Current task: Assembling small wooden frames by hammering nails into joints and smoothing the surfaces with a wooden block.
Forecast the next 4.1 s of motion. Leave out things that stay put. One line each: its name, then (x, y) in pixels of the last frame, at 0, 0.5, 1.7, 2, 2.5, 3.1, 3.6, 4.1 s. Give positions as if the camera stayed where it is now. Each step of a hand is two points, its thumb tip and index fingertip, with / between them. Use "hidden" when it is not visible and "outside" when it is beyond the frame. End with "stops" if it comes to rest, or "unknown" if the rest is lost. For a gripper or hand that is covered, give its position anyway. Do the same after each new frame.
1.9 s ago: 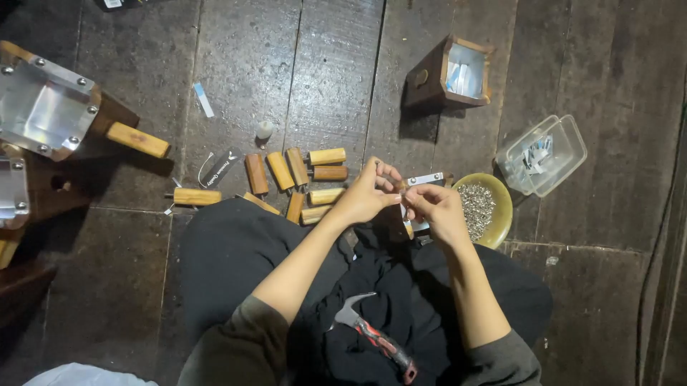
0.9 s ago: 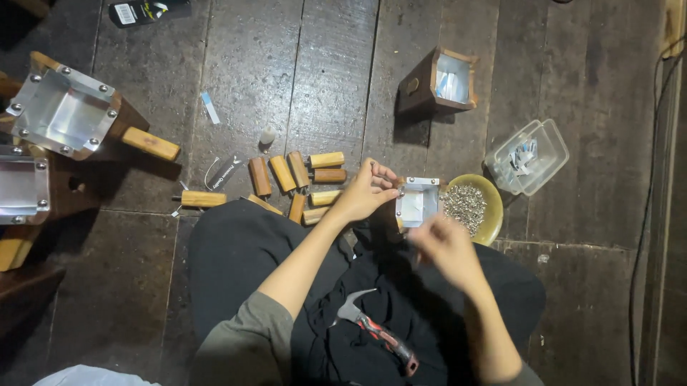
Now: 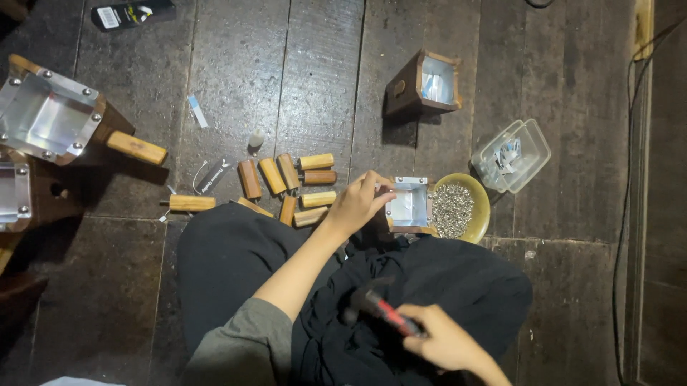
claw hammer with red and black handle: (389, 312) (436, 223) (429, 222) (418, 227) (418, 229) (416, 230) (397, 296) (345, 311)
wooden frame with metal lining: (408, 206) (406, 208) (404, 209) (404, 207) (404, 204) (406, 206) (405, 206) (392, 192)
left hand: (391, 197)/(383, 186) (391, 197)/(380, 184) (399, 239)/(378, 187) (397, 236)/(380, 176) (395, 233)/(379, 176) (399, 243)/(379, 191) (390, 195)/(370, 175) (377, 184)/(357, 166)
right hand: (413, 345)/(396, 330) (429, 256)/(439, 222) (421, 250)/(433, 218) (413, 260)/(416, 229) (417, 260)/(424, 225) (413, 262)/(417, 225) (409, 335)/(396, 304) (403, 194)/(400, 185)

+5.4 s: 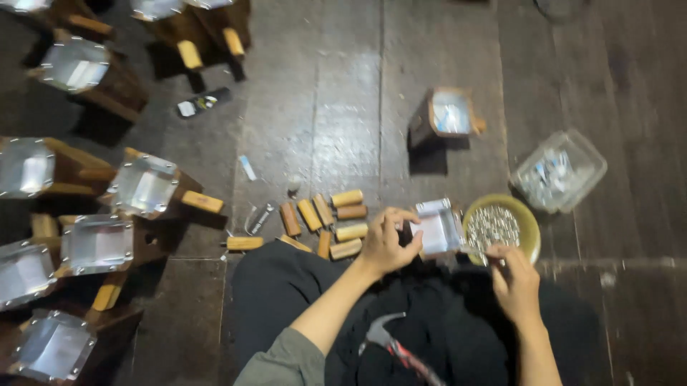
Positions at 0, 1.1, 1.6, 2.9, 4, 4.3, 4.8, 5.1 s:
claw hammer with red and black handle: (397, 348) (397, 348) (397, 348) (397, 348) (380, 339) (382, 342) (540, 310) (505, 268)
small metal strip: (480, 253) (453, 256) (449, 255) (446, 239) (458, 248) (455, 252) hidden hidden
left hand: (418, 231)/(408, 218) (438, 260)/(422, 253) (437, 260)/(422, 254) (423, 214)/(430, 214) (439, 228)/(442, 215) (441, 228)/(445, 217) (446, 229)/(447, 221) (441, 228)/(445, 224)
right hand: (493, 266)/(492, 252) (447, 262)/(448, 255) (442, 258)/(462, 248) (424, 235)/(427, 231) (385, 347)/(391, 333) (387, 356)/(393, 336) (505, 330)/(513, 282) (480, 288)/(484, 252)

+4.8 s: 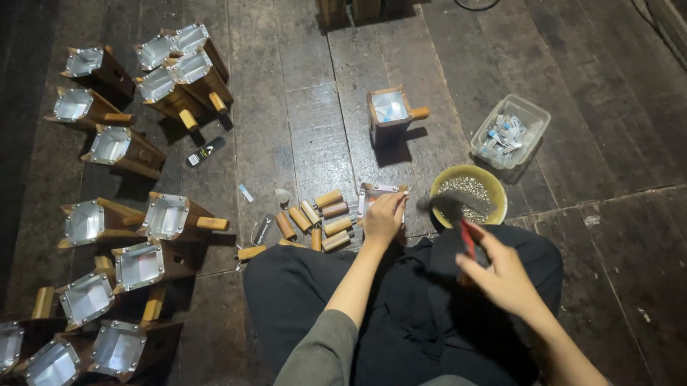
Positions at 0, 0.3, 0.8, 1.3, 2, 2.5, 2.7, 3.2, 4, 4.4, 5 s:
claw hammer with red and black handle: (465, 231) (433, 207) (441, 203) (434, 321) (382, 335) stops
wooden frame with metal lining: (382, 207) (381, 206) (380, 203) (365, 229) (365, 229) (379, 205) (379, 202) (376, 210) (381, 211) (386, 211) (387, 211)
left hand: (403, 199)/(403, 193) (403, 201)/(404, 196) (403, 199)/(406, 195) (299, 384)/(317, 331) (365, 314)/(363, 290) (400, 207)/(387, 188) (398, 205)/(389, 187) (396, 208)/(384, 193) (400, 210)/(390, 193) (406, 210)/(394, 193) (407, 209)/(395, 192)
right hand: (462, 263)/(462, 223) (436, 236)/(433, 206) (433, 236)/(438, 203) (439, 349)/(429, 315) (436, 265)/(427, 242) (406, 193)/(402, 190) (399, 202)/(397, 195) (439, 177)/(436, 172) (455, 194)/(460, 195) (417, 196)/(414, 196) (403, 196)/(408, 202)

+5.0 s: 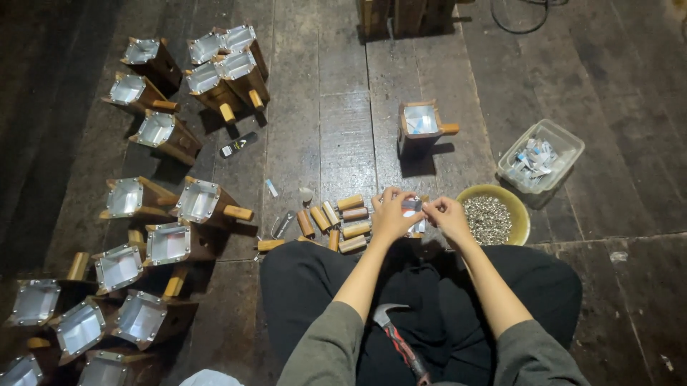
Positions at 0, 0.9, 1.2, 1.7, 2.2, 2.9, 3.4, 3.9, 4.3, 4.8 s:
claw hammer with red and black handle: (397, 340) (391, 324) (391, 323) (428, 295) (452, 221) (439, 209) (420, 214) (421, 230) (424, 303) (362, 322)
left hand: (424, 215)/(414, 198) (423, 209)/(415, 191) (424, 209)/(414, 190) (424, 206)/(416, 188) (426, 213)/(416, 196) (424, 210)/(415, 193) (425, 213)/(414, 193) (428, 223)/(415, 190) (430, 209)/(413, 194) (426, 212)/(402, 187)
right hand: (421, 203)/(426, 210) (399, 343)/(403, 321) (406, 349)/(403, 320) (457, 316)/(437, 294) (466, 248)/(471, 210) (456, 236)/(461, 213) (447, 237)/(450, 215) (445, 248)/(452, 230) (443, 322)/(448, 293) (429, 280)/(425, 269)

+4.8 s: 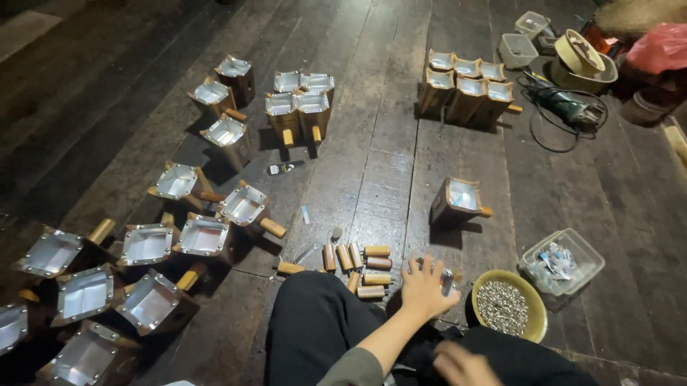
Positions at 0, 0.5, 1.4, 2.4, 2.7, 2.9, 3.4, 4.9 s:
left hand: (457, 294)/(438, 263) (447, 316)/(458, 270) (420, 280)/(419, 281) (406, 273)/(425, 260) (377, 310)/(376, 297) (398, 317)/(398, 311) (392, 322)/(396, 317) (344, 286)/(349, 287)
right hand: (440, 364)/(438, 351) (454, 314)/(451, 293) (432, 315)/(428, 297) (438, 304)/(433, 296) (453, 299)/(448, 289) (438, 312)/(432, 306) (397, 322)/(394, 308) (399, 340)/(393, 333)

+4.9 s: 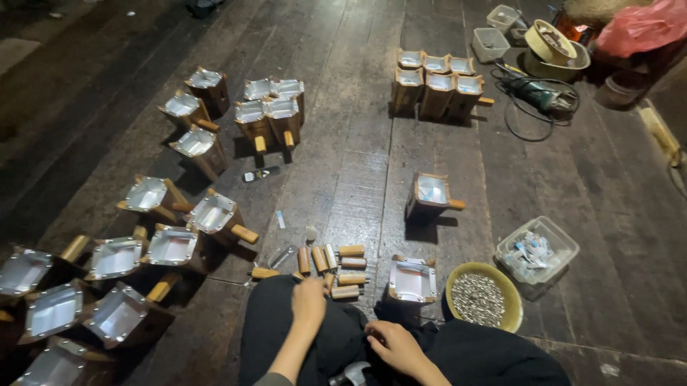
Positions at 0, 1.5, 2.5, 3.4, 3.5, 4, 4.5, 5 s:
claw hammer with red and black handle: (354, 374) hidden (636, 336) (486, 361) (492, 372) (487, 375) (476, 361) (460, 325)
left hand: (320, 291)/(325, 291) (357, 312)/(361, 307) (360, 312)/(362, 308) (341, 306)/(347, 301) (339, 300)/(344, 291) (395, 272)/(396, 264) (398, 273)/(399, 267) (402, 273)/(404, 267)

